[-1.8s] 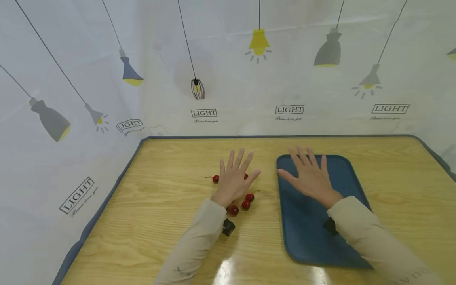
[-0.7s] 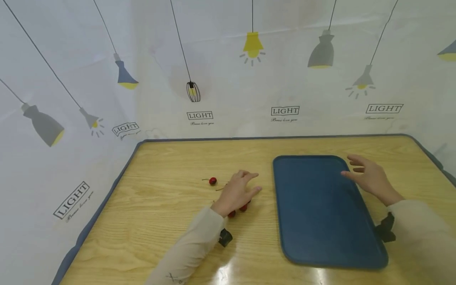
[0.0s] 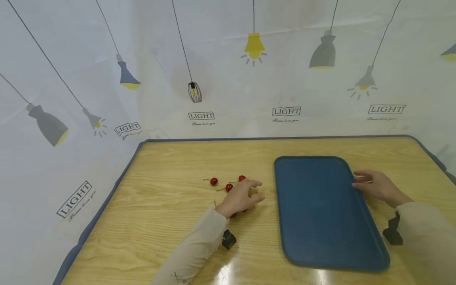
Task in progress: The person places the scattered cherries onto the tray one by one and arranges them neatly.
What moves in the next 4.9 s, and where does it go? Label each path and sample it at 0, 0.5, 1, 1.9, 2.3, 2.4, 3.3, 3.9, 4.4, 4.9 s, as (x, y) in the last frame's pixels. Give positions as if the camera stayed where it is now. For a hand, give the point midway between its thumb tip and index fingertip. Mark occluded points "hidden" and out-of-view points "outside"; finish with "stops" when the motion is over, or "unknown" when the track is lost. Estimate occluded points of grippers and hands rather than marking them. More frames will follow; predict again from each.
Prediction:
red cherry: (247, 200) (247, 200) (247, 200) (251, 199) (253, 199) (258, 197) (295, 195) (331, 192) (338, 192) (338, 192)
left hand: (262, 187) (259, 190) (257, 190) (257, 191) (262, 185) (265, 184) (298, 180) (330, 177) stops

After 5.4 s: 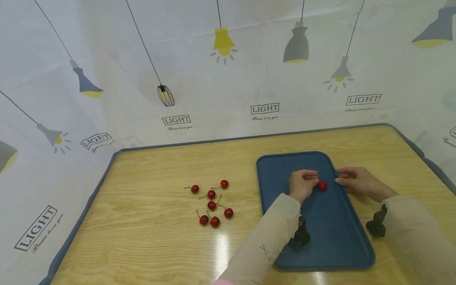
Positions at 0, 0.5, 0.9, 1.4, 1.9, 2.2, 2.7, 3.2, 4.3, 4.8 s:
left hand: (314, 175) (311, 175) (301, 173) (269, 181) (230, 181) (224, 180) (225, 183) (222, 183) stops

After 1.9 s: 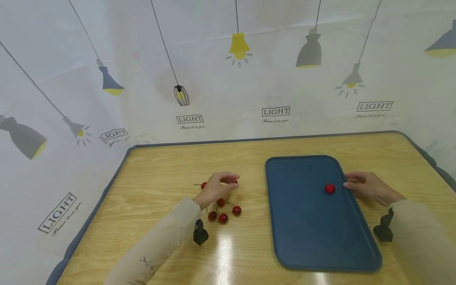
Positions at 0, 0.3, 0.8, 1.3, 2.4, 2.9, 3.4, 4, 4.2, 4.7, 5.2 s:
red cherry: (234, 182) (234, 182) (234, 182) (232, 184) (233, 183) (232, 185) (233, 185) (236, 185) (238, 184) (245, 184) (257, 187)
left hand: (239, 180) (233, 179) (234, 182) (232, 182) (232, 183) (230, 183) (231, 183) (236, 180) (237, 179) (243, 177) (254, 175)

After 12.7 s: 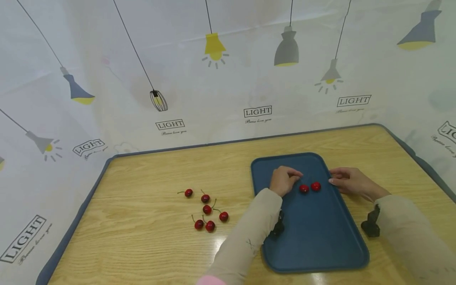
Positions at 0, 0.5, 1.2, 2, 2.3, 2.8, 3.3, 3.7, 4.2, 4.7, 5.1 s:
left hand: (297, 175) (296, 173) (282, 169) (235, 191) (225, 197) (221, 205) stops

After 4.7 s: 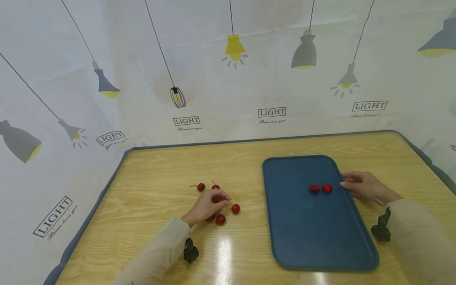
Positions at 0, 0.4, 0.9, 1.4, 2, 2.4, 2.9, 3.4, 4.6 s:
red cherry: (235, 208) (234, 208) (234, 208) (234, 206) (242, 205) (252, 202) (262, 198) (274, 197) (295, 194)
left hand: (231, 198) (230, 201) (230, 198) (234, 192) (245, 190) (257, 187) (271, 185) (281, 183) (296, 179)

